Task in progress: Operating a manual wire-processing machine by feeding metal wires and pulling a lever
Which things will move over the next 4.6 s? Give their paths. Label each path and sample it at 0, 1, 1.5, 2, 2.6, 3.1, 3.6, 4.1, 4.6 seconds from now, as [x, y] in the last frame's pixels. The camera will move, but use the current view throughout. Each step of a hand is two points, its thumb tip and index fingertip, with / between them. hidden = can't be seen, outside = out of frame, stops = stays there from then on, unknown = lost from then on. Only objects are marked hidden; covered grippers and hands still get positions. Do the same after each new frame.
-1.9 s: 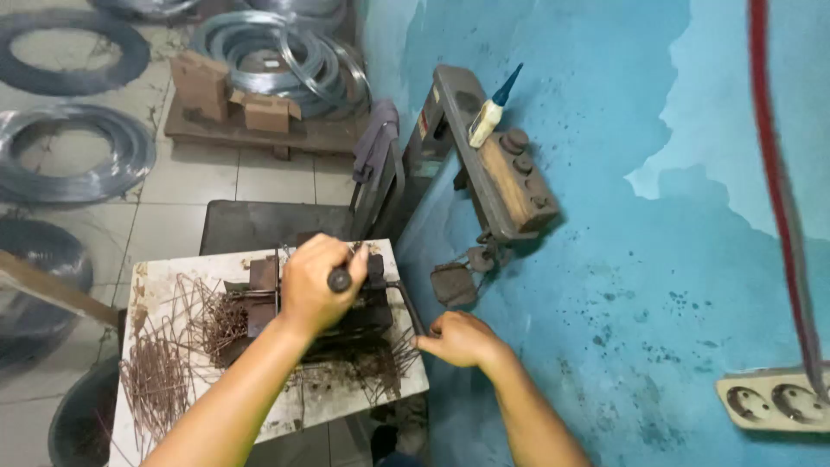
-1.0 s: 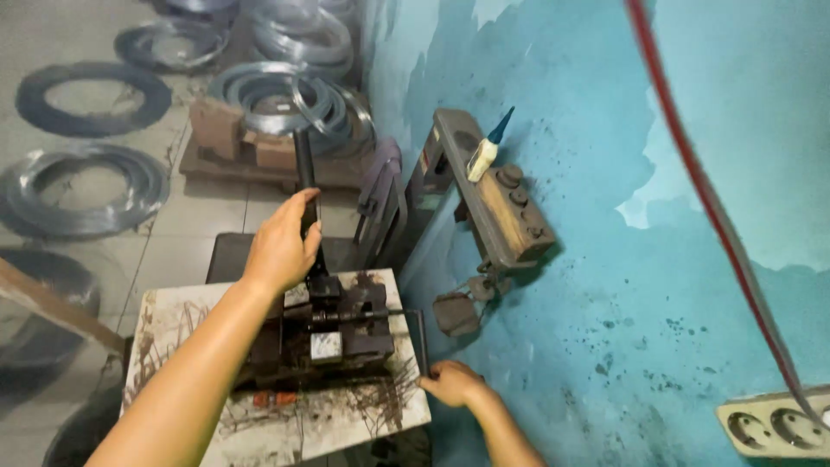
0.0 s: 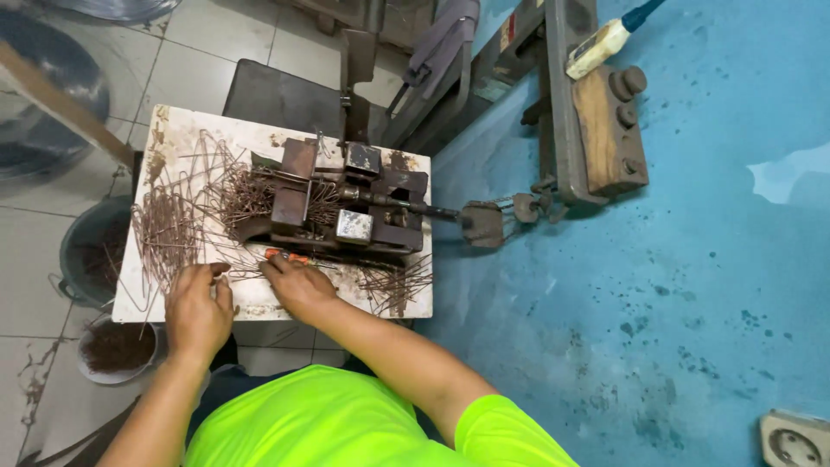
metal hand crank: [444, 214] [444, 214] [444, 214] [444, 214] [444, 214] [444, 214] [472, 212] [457, 234] [460, 199]
thin bent rusty wire: hidden hidden [330, 231] [349, 224] [343, 188] [342, 191] hidden hidden hidden
left hand: [219, 281]/[224, 270] [327, 288]/[324, 268] [333, 221]/[344, 215] [336, 232]/[345, 214] [322, 221]/[320, 183] [328, 208]/[325, 189] [312, 221]/[315, 196] stops
right hand: [275, 282]/[264, 269] [336, 278]/[317, 262] [346, 282]/[343, 276] [391, 236]/[391, 230] [372, 199]/[370, 200] [356, 210]/[354, 211] [448, 230]/[461, 209] [440, 239]/[447, 241] [445, 223]/[447, 193]

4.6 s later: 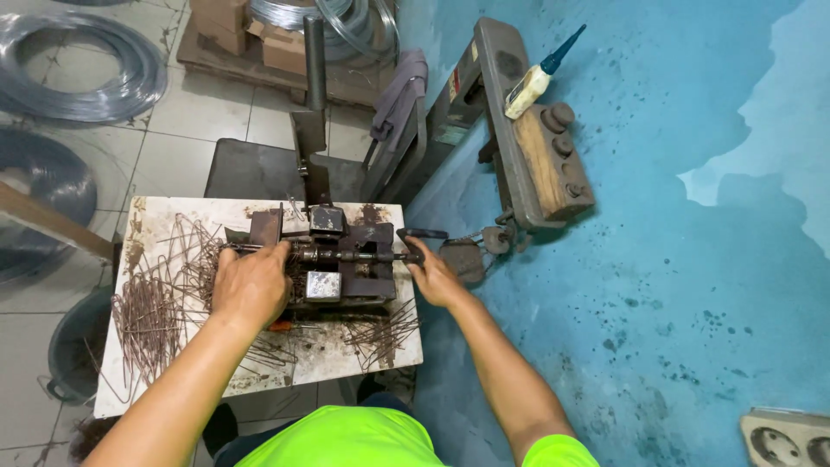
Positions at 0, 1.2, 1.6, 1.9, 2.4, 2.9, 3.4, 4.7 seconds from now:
black metal clamp lever: [313, 119] [313, 119] [318, 117] [324, 135] [332, 287] stops
metal hand crank: [411, 244] [406, 271] [409, 283] [409, 283] [435, 268] [406, 262] [413, 212] [417, 239]
left hand: [283, 279]/[281, 254] [295, 270]/[293, 229] [345, 73]/[296, 38] [362, 76]/[351, 75] [371, 343]/[345, 347] [364, 333]/[346, 343] stops
right hand: [411, 266]/[408, 238] [399, 309]/[404, 274] [408, 326]/[400, 296] [392, 340]/[402, 310] [464, 291]/[455, 273] [402, 288]/[412, 287] [423, 182]/[422, 166] [450, 249]/[457, 239]

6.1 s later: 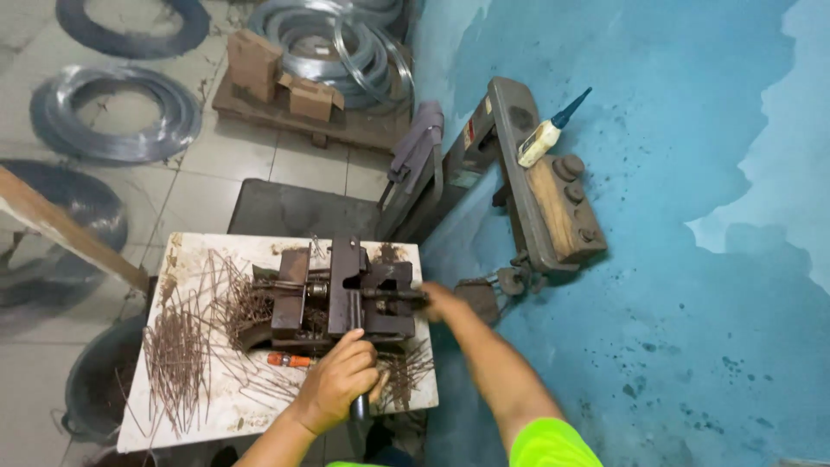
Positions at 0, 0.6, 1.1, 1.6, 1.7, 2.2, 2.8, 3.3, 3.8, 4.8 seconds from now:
black metal clamp lever: [354, 324] [363, 224] [344, 161] stops
metal hand crank: [418, 297] [459, 342] [452, 344] [429, 303] stops
thin bent rusty wire: hidden hidden hidden hidden hidden hidden hidden hidden [319, 328] [332, 285]
left hand: [385, 374]/[368, 382] [398, 205]/[373, 218] [341, 192]/[336, 160] [315, 300]/[316, 292] [317, 303]/[323, 300] [263, 329]/[274, 305] [211, 399]/[211, 386] [286, 394]/[287, 375] [319, 324]/[317, 321] [306, 317]/[303, 284]
right hand: [415, 312]/[415, 307] [449, 376]/[493, 390] [436, 379]/[473, 394] [418, 365]/[427, 349] [405, 371]/[415, 358] [287, 397]/[294, 387] [292, 388]/[280, 374] [284, 378]/[294, 376] [340, 362]/[336, 354] [372, 285]/[369, 281]

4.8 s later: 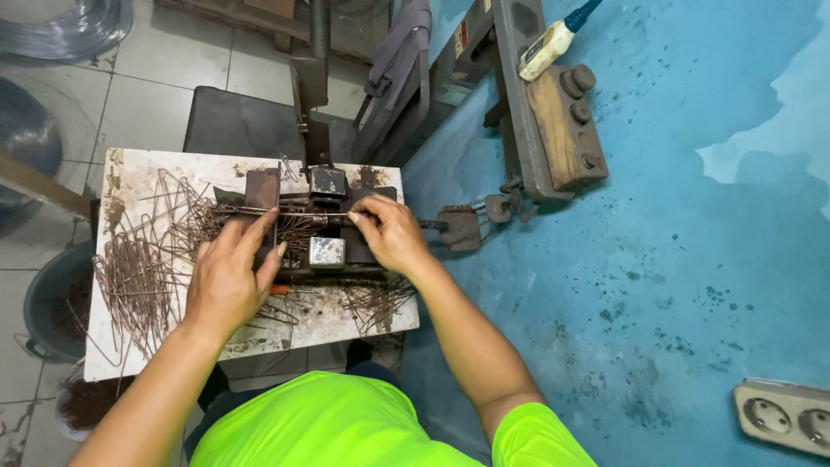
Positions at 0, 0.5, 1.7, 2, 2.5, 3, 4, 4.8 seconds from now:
black metal clamp lever: [315, 70] [315, 70] [315, 70] [315, 70] [315, 70] [316, 67] [333, 250] [335, 252]
metal hand crank: [432, 226] [432, 226] [408, 225] [406, 202] [401, 239] [404, 242] [402, 201] [405, 208]
left hand: [281, 250]/[275, 213] [291, 244]/[288, 213] [281, 254]/[286, 205] [282, 253]/[296, 199] [301, 181]/[284, 128] outside/[345, 2] [366, 306]/[353, 306] [367, 305]/[355, 308]
right hand: [354, 214]/[351, 210] [332, 224]/[330, 221] [404, 234]/[401, 216] [405, 237]/[405, 194] [390, 278]/[400, 242] [387, 294]/[397, 260] [398, 186]/[399, 177] [398, 196]/[400, 189]

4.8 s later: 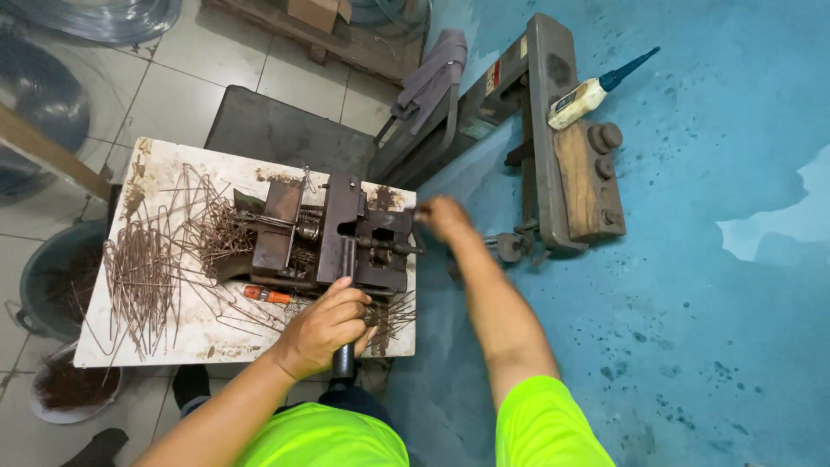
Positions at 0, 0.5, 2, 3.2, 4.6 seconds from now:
black metal clamp lever: [346, 270] [346, 273] [346, 272] [359, 98] [355, 96]
metal hand crank: [419, 233] [449, 230] [456, 255] [451, 303] [434, 267]
left hand: [375, 331]/[363, 332] [374, 327]/[357, 334] [375, 337]/[364, 333] [371, 104]/[361, 54] [223, 221]/[228, 206]
right hand: [414, 220]/[417, 214] [485, 222]/[483, 205] [483, 268]/[487, 250] [432, 327]/[459, 353] [363, 333]/[370, 317]

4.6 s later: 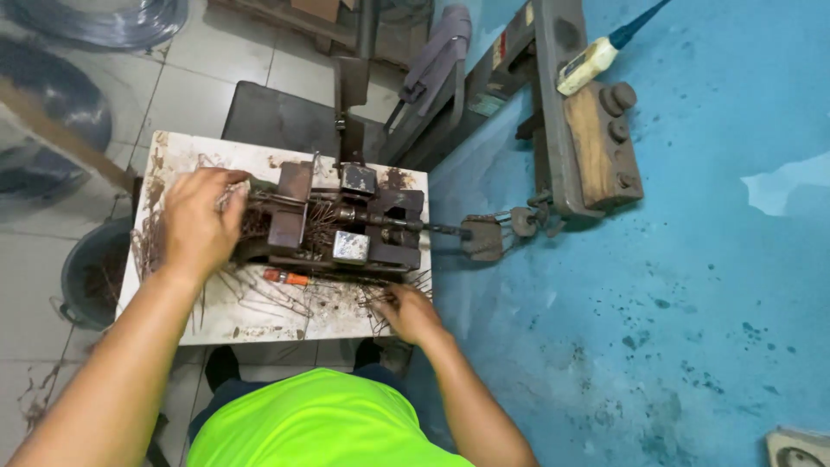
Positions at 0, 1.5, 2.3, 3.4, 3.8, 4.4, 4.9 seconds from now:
metal hand crank: [447, 230] [447, 230] [447, 230] [447, 230] [447, 230] [441, 239] [436, 200]
thin bent rusty wire: hidden [307, 276] [328, 261] [330, 210] hidden hidden hidden
left hand: [239, 196]/[243, 181] [280, 276]/[278, 269] [320, 261]/[317, 253] [325, 250]/[319, 209] [315, 236]/[311, 225] [307, 218]/[316, 207] [306, 235]/[324, 195]
right hand: [378, 308]/[385, 293] [339, 275]/[329, 270] [356, 292]/[352, 290] [356, 215]/[358, 215] [313, 263]/[317, 254] [433, 253]/[439, 249] [429, 239]/[442, 191]

